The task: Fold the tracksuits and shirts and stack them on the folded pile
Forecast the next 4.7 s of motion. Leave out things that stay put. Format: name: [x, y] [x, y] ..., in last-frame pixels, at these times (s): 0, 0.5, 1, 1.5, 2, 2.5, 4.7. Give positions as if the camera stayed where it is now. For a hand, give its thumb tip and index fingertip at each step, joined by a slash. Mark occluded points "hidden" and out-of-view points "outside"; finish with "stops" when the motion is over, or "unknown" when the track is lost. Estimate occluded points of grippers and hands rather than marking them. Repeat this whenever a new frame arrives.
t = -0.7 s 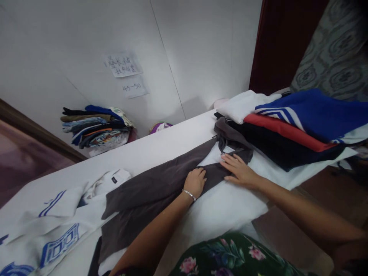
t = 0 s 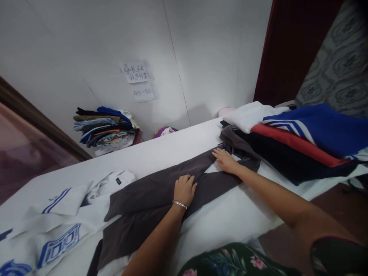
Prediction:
dark grey and white hoodie: [181, 186] [178, 191] [183, 190] [191, 185] [190, 186] [191, 187] [182, 187]
left hand: [195, 183]/[195, 177] [196, 185]/[198, 182] [199, 189]/[198, 185] [203, 192]/[199, 186] [117, 212]/[117, 215] [123, 227]/[118, 230] unknown
right hand: [217, 161]/[210, 154] [220, 157]/[214, 154] [210, 159]/[211, 153] [202, 174]/[199, 167] [202, 174]/[200, 168] [202, 174]/[200, 168] [195, 174]/[195, 167]

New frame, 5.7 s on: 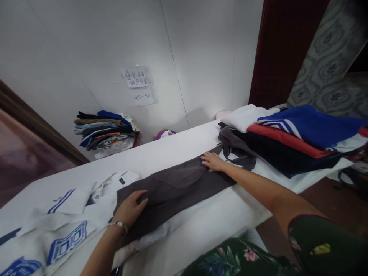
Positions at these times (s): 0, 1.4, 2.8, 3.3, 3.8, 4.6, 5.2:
dark grey and white hoodie: [184, 184] [183, 185] [188, 185] [191, 181] [187, 185] [185, 188] [184, 187]
left hand: [147, 198]/[149, 192] [158, 186]/[152, 179] [195, 165]/[191, 167] [191, 160]/[194, 156] [178, 161]/[182, 163] [182, 166]/[181, 169] [177, 165]/[180, 170]
right hand: [203, 163]/[200, 158] [230, 138]/[231, 132] [216, 164]/[210, 162] [216, 157]/[211, 152] [198, 191]/[189, 181] [228, 178]/[225, 170] [235, 172]/[232, 166]

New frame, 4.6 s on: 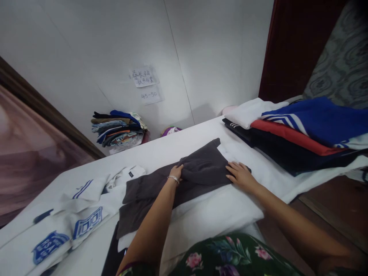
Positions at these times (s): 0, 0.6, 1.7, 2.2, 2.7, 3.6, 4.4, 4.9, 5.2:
left hand: [183, 161]/[182, 163] [178, 160]/[181, 165] [224, 189]/[222, 186] [224, 181]/[220, 178] unknown
right hand: [227, 173]/[225, 166] [235, 168]/[232, 163] [209, 146]/[210, 145] [214, 161]/[213, 163] [215, 139]/[213, 137] [207, 154]/[206, 149] [246, 174]/[239, 165] [239, 170]/[234, 165] [243, 174]/[237, 164]

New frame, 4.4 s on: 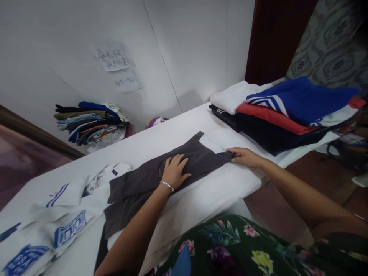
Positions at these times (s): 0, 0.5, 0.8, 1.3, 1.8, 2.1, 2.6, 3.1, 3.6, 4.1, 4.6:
left hand: [190, 173]/[189, 159] [187, 172]/[187, 163] [182, 166]/[184, 161] [178, 175]/[182, 165] [174, 176]/[181, 164] [179, 175]/[180, 160] [161, 167]/[152, 162] [164, 154]/[164, 156] [165, 167]/[159, 168] [176, 163]/[169, 159] [173, 164]/[169, 157]
right hand: [232, 160]/[226, 151] [226, 157]/[221, 153] [229, 160]/[224, 151] [225, 159]/[222, 157] [225, 159]/[219, 154] [213, 165]/[204, 150] [205, 161]/[196, 154] [204, 165]/[196, 157] [203, 171]/[196, 163] [202, 172]/[196, 162] [224, 150]/[221, 147]

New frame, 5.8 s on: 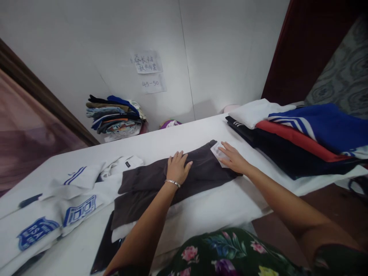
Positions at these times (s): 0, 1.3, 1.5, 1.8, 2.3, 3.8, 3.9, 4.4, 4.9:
dark grey and white hoodie: [177, 176] [212, 177] [211, 175] [209, 176] [207, 177] [203, 177] stops
left hand: [190, 164]/[187, 157] [217, 175]/[208, 164] [216, 174]/[208, 164] [172, 176]/[169, 170] [158, 194]/[154, 196] [159, 199]/[160, 196] [160, 200]/[161, 197] [160, 201]/[162, 198] [157, 201]/[160, 196]
right hand: [220, 159]/[217, 149] [250, 151]/[250, 148] unknown

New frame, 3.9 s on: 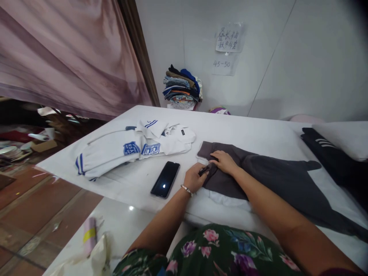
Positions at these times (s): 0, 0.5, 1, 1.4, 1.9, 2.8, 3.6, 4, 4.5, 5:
dark grey and white hoodie: [256, 177] [257, 178] [256, 179] [254, 178] [252, 176] [247, 176] [244, 172] [243, 171] [242, 171] [250, 169]
left hand: [206, 172]/[207, 170] [206, 173]/[208, 171] [204, 171]/[207, 169] [201, 166]/[201, 164] [199, 163]/[197, 161] [205, 156]/[198, 153] [251, 173]/[245, 161] [250, 173]/[244, 161] [249, 173]/[244, 161] [253, 172]/[250, 159]
right hand: [210, 160]/[209, 155] [212, 157]/[209, 155] [215, 162]/[207, 161] [214, 160]/[207, 159] [212, 163]/[207, 161] [247, 167]/[250, 157] [297, 171]/[299, 165] [309, 161]/[307, 155] [306, 160]/[310, 157] [360, 229]/[358, 212]

